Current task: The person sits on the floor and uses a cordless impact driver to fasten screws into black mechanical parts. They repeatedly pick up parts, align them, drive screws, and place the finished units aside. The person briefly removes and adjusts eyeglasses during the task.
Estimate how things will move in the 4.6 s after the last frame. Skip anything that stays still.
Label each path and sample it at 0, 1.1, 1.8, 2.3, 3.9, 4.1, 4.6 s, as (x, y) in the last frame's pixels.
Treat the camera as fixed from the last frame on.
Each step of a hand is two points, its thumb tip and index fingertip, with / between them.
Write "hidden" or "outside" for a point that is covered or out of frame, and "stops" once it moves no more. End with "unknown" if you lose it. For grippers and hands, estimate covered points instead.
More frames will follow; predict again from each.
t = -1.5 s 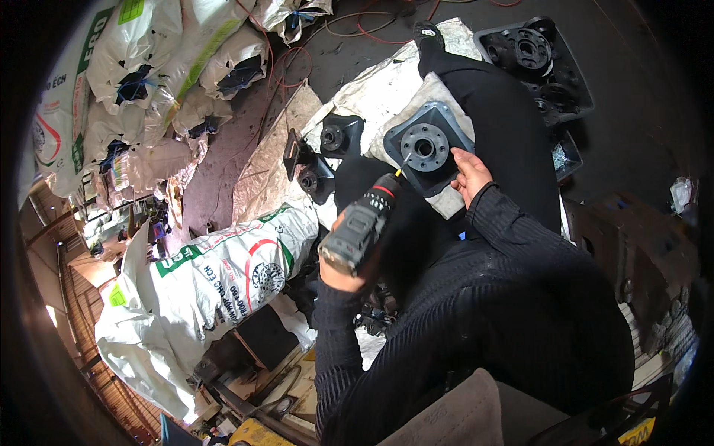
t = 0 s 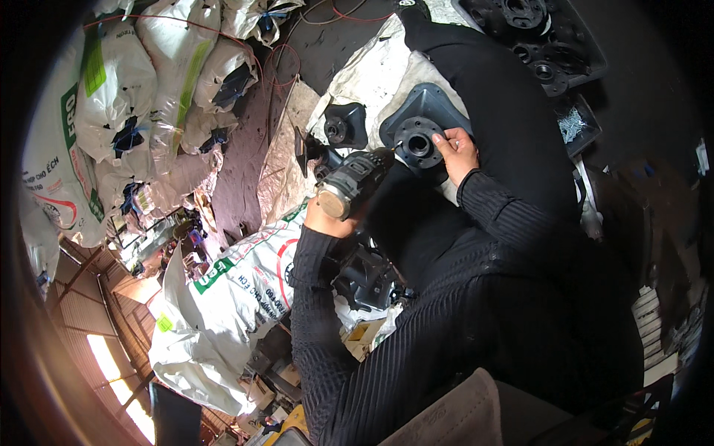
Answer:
grey cordless impact driver: (351, 182) (360, 177) (392, 259) (399, 259) (395, 214) (395, 212) (375, 236)
left hand: (360, 208)/(353, 184) (381, 198)/(367, 175) (402, 267)/(391, 235) (405, 270)/(398, 240) (393, 230)/(398, 196) (396, 225)/(397, 190) (388, 251)/(385, 221)
right hand: (434, 136)/(442, 137) (434, 134)/(445, 132) (460, 162)/(447, 150) (451, 167)/(452, 163) (443, 155)/(444, 162) (442, 155)/(444, 161) (449, 154)/(447, 156)

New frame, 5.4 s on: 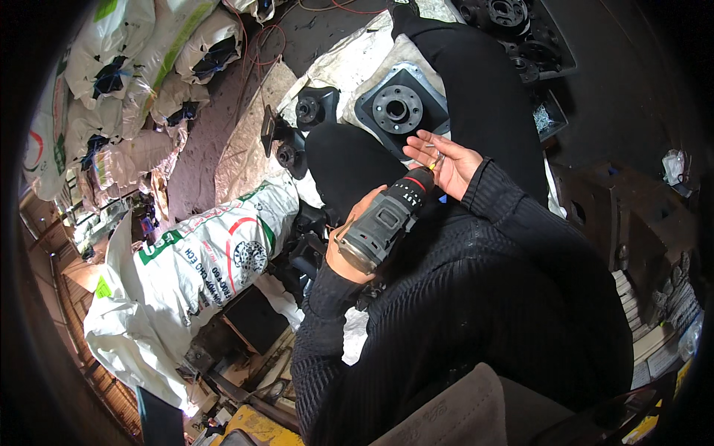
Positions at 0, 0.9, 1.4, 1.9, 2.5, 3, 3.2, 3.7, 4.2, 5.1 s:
grey cordless impact driver: (383, 225) (386, 219) (374, 214) (351, 191) (351, 197) (374, 196) (369, 190) (357, 151) (390, 118) (370, 178)
left hand: (386, 233)/(389, 197) (389, 231)/(381, 186) (386, 224)/(369, 176) (363, 210)/(361, 172) (363, 215)/(358, 173) (374, 208)/(368, 160) (370, 203)/(364, 154) (362, 174)/(365, 136) (378, 158)/(374, 117) (386, 211)/(371, 178)
right hand: (436, 136)/(419, 135) (431, 133)/(417, 134) (439, 121)/(416, 139) (421, 127)/(413, 135) (417, 131)/(411, 137) (416, 131)/(411, 138) (415, 129)/(410, 137) (414, 131)/(409, 136) (405, 132)/(405, 132) (414, 107)/(411, 114)

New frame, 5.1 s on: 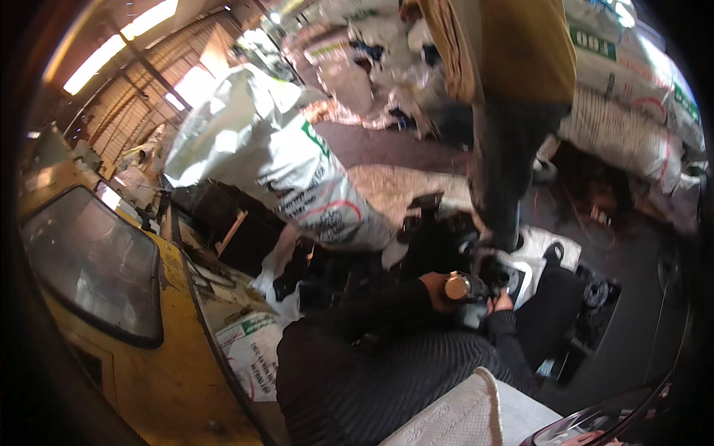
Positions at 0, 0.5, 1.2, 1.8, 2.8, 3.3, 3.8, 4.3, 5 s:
grey cordless impact driver: (463, 288) (442, 317) (430, 310) (443, 312) (478, 266) (472, 273) (488, 301) (421, 319) (421, 319)
black square horn with round flange: (499, 279) (500, 280) (500, 280) (500, 280) (475, 287) (469, 291) (490, 296) (499, 215) (407, 258)
left hand: (448, 309)/(462, 289) (430, 328)/(450, 305) (429, 315)/(448, 291) (444, 316)/(467, 289) (477, 274)/(493, 255) (477, 277)/(490, 259) (474, 301)/(497, 274) (426, 244)/(423, 228) (399, 254)/(382, 244)
right hand: (502, 291)/(497, 293) (499, 309)/(504, 305) (502, 296)/(502, 284) (501, 300)/(500, 293) (487, 291)/(486, 296) (491, 290)/(487, 295) (502, 293)/(497, 296) (491, 213)/(489, 212) (625, 424)/(624, 422)

